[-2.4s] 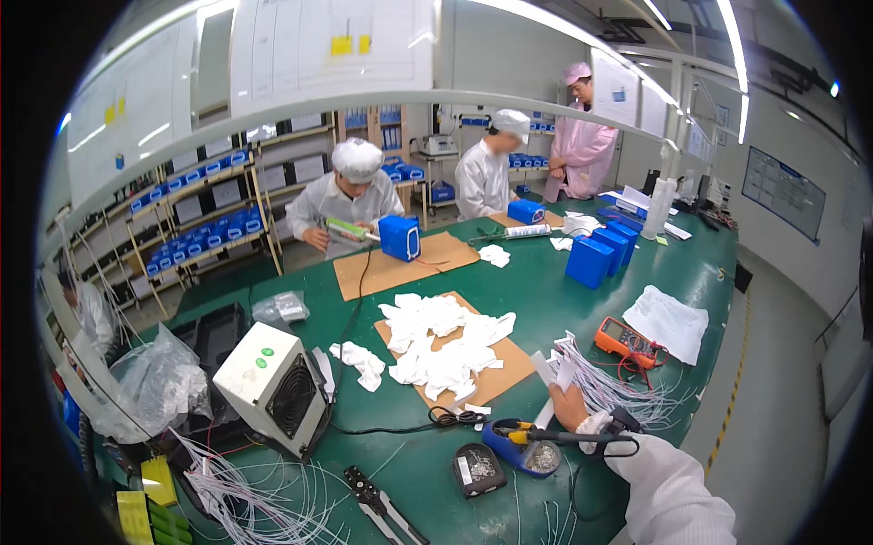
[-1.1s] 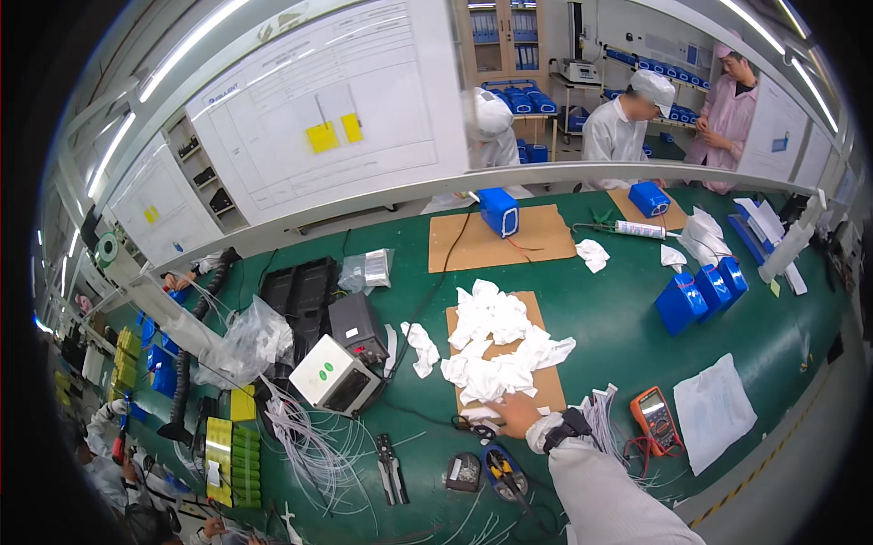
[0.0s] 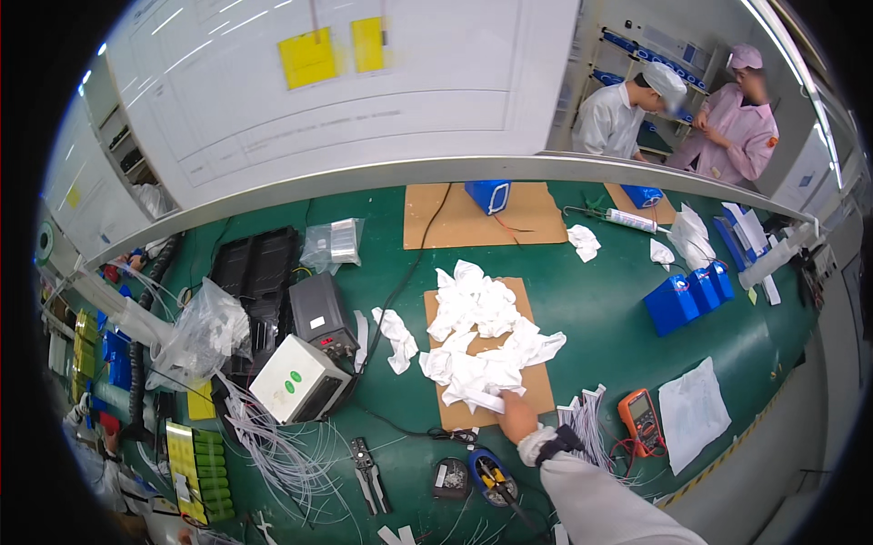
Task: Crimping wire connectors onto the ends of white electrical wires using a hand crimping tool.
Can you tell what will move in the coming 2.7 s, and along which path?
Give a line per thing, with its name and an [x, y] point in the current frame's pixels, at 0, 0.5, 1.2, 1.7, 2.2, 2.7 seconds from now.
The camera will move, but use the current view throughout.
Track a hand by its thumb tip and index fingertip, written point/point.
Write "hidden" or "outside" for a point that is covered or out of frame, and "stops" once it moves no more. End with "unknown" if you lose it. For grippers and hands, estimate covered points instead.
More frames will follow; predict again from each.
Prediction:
bunch of white paper strips: [488, 402] [534, 379] [519, 420] [511, 432] [462, 415] [483, 404]
right hand: [499, 410]/[502, 396] [536, 396]/[535, 382] [520, 430]/[526, 414] [522, 441]/[526, 430] [474, 423]/[469, 411] [473, 407]/[472, 402]

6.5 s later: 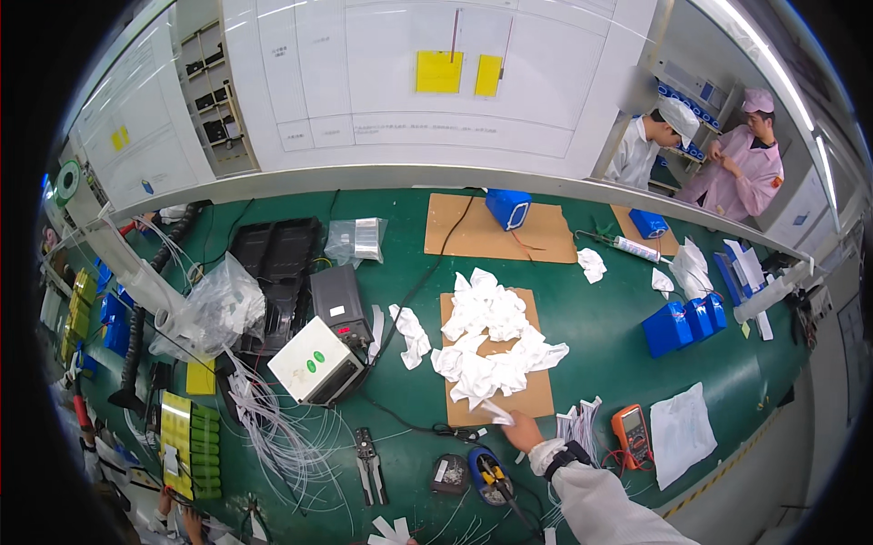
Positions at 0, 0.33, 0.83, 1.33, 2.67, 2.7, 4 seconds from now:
bunch of white paper strips: [498, 413] [478, 425] [562, 436] [541, 396] [438, 298] [452, 295] outside
fanned bunch of white paper strips: [390, 531] [391, 534] [399, 532] [391, 536] hidden hidden [537, 536]
long white paper strip: [377, 331] [377, 331] [377, 331] [377, 331] [412, 323] [422, 322] hidden
left hand: [412, 542]/[418, 542] [410, 540]/[415, 539] [417, 536]/[421, 535] [412, 541]/[414, 537] [315, 405]/[314, 401] [315, 414]/[313, 409] [546, 543]/[542, 541]
right hand: [500, 425]/[505, 418] [480, 435]/[487, 425] [557, 438]/[557, 439] [526, 401]/[526, 403] [432, 307]/[435, 308] [441, 298]/[443, 301] outside

